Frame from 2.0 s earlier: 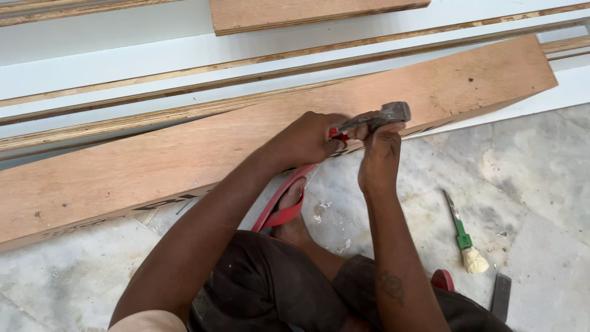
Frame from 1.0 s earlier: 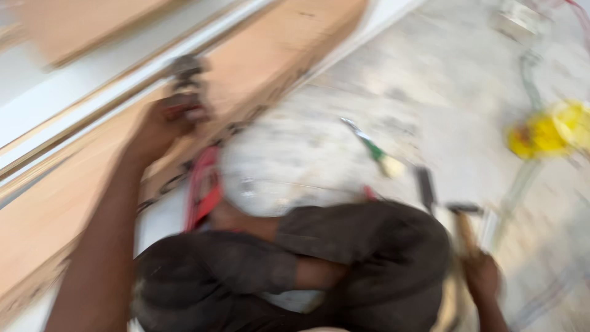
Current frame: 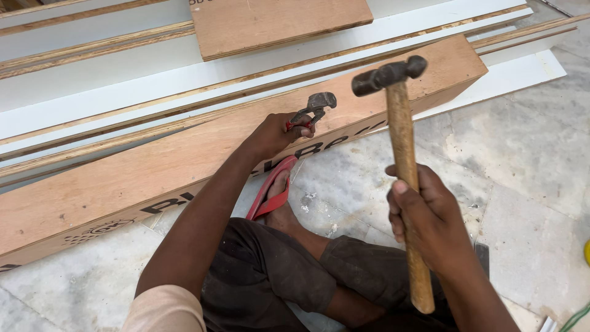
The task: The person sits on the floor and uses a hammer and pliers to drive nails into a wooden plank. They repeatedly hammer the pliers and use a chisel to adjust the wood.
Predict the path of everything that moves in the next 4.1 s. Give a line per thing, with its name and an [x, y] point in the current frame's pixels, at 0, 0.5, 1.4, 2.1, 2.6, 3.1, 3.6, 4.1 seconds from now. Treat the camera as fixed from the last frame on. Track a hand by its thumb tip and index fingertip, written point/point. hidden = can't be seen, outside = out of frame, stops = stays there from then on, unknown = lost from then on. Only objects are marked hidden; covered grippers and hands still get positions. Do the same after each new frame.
red-handled pincer pliers: [308, 114] [310, 114] [312, 113] [317, 114] [319, 114] [326, 114] stops
wooden-handled ball-peen hammer: [407, 175] [407, 169] [386, 159] [402, 161] [438, 139] [439, 134] [427, 154] [472, 115]
right hand: [397, 181]/[385, 176] [401, 170]/[388, 166] [379, 163]/[377, 166] [389, 156]/[393, 172] [432, 135]/[431, 152] [411, 148]/[412, 158] [416, 152]/[417, 155] [430, 138]/[430, 147]

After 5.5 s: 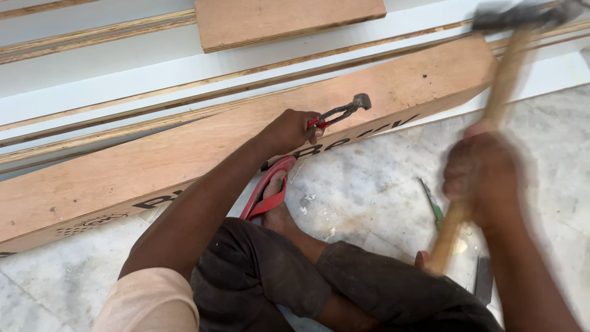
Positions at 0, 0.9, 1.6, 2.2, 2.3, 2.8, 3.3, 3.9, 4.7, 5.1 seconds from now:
red-handled pincer pliers: [336, 114] [335, 116] [339, 118] [301, 96] [305, 101] [324, 114] [327, 114] [324, 118] [328, 115] [332, 126]
wooden-handled ball-peen hammer: [484, 134] [436, 180] [419, 185] [402, 217] [395, 217] [440, 171] [437, 167] [483, 145] [448, 164] [409, 218]
left hand: [323, 130]/[320, 130] [320, 133]/[320, 131] [325, 134]/[322, 124] [300, 115]/[301, 120] [303, 119]/[304, 122] [315, 130]/[313, 131] [315, 130]/[313, 132] [313, 132]/[312, 134] [316, 131]/[310, 132] [320, 136]/[310, 129]
right hand: [437, 149]/[434, 160] [419, 163]/[427, 185] [410, 165]/[409, 184] [399, 194]/[394, 208] [390, 195]/[386, 209] [431, 173]/[421, 193] [425, 157]/[418, 161] [448, 155]/[445, 161] [440, 156]/[433, 174] [406, 193]/[400, 205]

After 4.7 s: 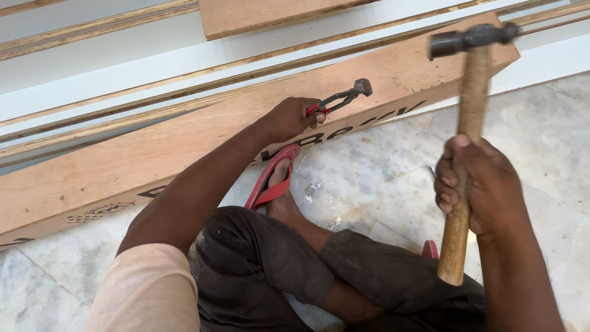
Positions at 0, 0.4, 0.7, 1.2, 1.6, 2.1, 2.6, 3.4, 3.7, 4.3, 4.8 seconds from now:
red-handled pincer pliers: [336, 101] [342, 112] [294, 93] [297, 136] [360, 168] [356, 179] [357, 209] [322, 215] [324, 216] [324, 228] [322, 235]
wooden-handled ball-peen hammer: [466, 148] [425, 206] [386, 221] [370, 213] [379, 202] stops
green-handled chisel with white wrapped end: [454, 204] [454, 204] [454, 204] [454, 204] [454, 204] [454, 204] [454, 204] [425, 173] [382, 220] [362, 221] [361, 227]
left hand: [323, 118]/[318, 120] [329, 123]/[319, 117] [284, 108]/[281, 105] [313, 155]/[314, 144] [350, 181]/[356, 185] [354, 195]/[354, 190] [362, 208]/[374, 196] [343, 179]/[364, 180] [340, 178]/[352, 165] [339, 183]/[350, 173] [336, 180]/[351, 174]
right hand: [456, 139]/[450, 159] [421, 180]/[415, 193] [375, 199]/[374, 210] [345, 204]/[360, 182] [362, 207]/[355, 204] [376, 206]/[360, 201] [379, 209]/[370, 220] [425, 152]/[431, 151] [370, 174]/[359, 171] [349, 180]/[345, 191] [345, 178]/[343, 192]

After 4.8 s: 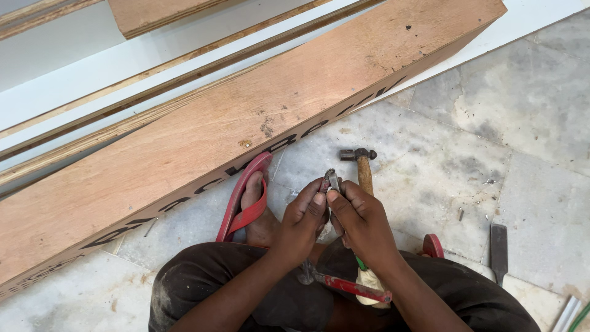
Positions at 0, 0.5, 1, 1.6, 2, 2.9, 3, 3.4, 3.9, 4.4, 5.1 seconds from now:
green-handled chisel with white wrapped end: [356, 249] [341, 234] [338, 231] [349, 238] [350, 237] [340, 229] [339, 231] [351, 243] [347, 231] [342, 230] [359, 239]
right hand: [332, 194]/[331, 209] [323, 189]/[323, 197] [321, 186]/[324, 192] [323, 191]/[318, 191] [326, 187]/[318, 192] [327, 181]/[319, 188] [331, 181]/[320, 187] [325, 187]/[319, 195] [325, 181]/[324, 195] [329, 180]/[321, 193] [331, 185]/[331, 197]

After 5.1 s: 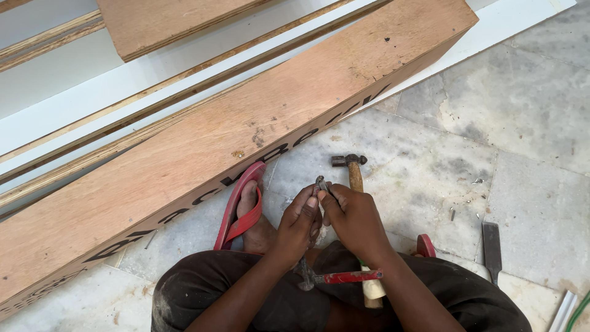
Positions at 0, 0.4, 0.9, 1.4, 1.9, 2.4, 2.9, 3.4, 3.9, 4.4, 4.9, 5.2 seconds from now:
red-handled pincer pliers: [307, 267] [315, 272] [317, 274] [320, 274] [316, 263] [310, 268] [308, 270] [312, 274] stops
green-handled chisel with white wrapped end: [350, 244] [345, 240] [343, 238] [342, 234] [352, 224] [348, 235] [350, 240] [341, 230] [346, 226] [353, 220] [350, 215] [354, 210]
left hand: [314, 198]/[327, 187] [323, 202]/[331, 185] [321, 204]/[330, 184] [322, 204]/[327, 181] [320, 204]/[334, 182] [313, 200]/[324, 176] [313, 199]/[330, 195] [316, 201]/[321, 208] [316, 201]/[322, 207] [316, 200]/[324, 217] [319, 205]/[327, 212] [325, 210]/[330, 217]
right hand: [321, 194]/[323, 205] [322, 189]/[322, 203] [319, 188]/[322, 196] [321, 184]/[325, 191] [354, 173]/[337, 187] [324, 199]/[334, 191] [324, 202]/[330, 197] [322, 202]/[324, 190] [323, 204]/[323, 188] [336, 186]/[341, 178] [326, 195]/[330, 188] [333, 195]/[339, 196]

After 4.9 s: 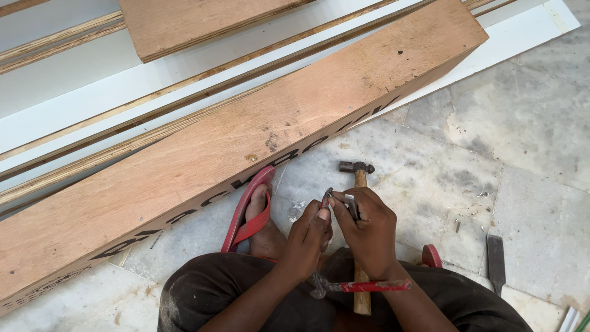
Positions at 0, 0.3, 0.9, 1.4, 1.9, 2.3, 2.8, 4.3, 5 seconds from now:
red-handled pincer pliers: [316, 279] [318, 282] [328, 253] [317, 230] [309, 222] [303, 224] [311, 224] [307, 198] [299, 202]
green-handled chisel with white wrapped end: [357, 221] [360, 217] [451, 222] [417, 244] [370, 256] [366, 257] [366, 257] [354, 271] [351, 271]
left hand: [325, 211]/[333, 219] [331, 216]/[335, 224] [331, 215]/[350, 210] [315, 201]/[332, 198] [304, 192]/[316, 174] [297, 187]/[301, 180] [307, 186]/[313, 180] [331, 212]/[336, 199] [326, 209]/[333, 202]
right hand: [333, 202]/[337, 194] [339, 202]/[346, 203] [508, 167]/[466, 170] [430, 172]/[401, 178] [363, 199]/[347, 210] [358, 196]/[345, 209] [357, 195]/[342, 208] [348, 210]/[333, 230] [343, 213]/[332, 233]

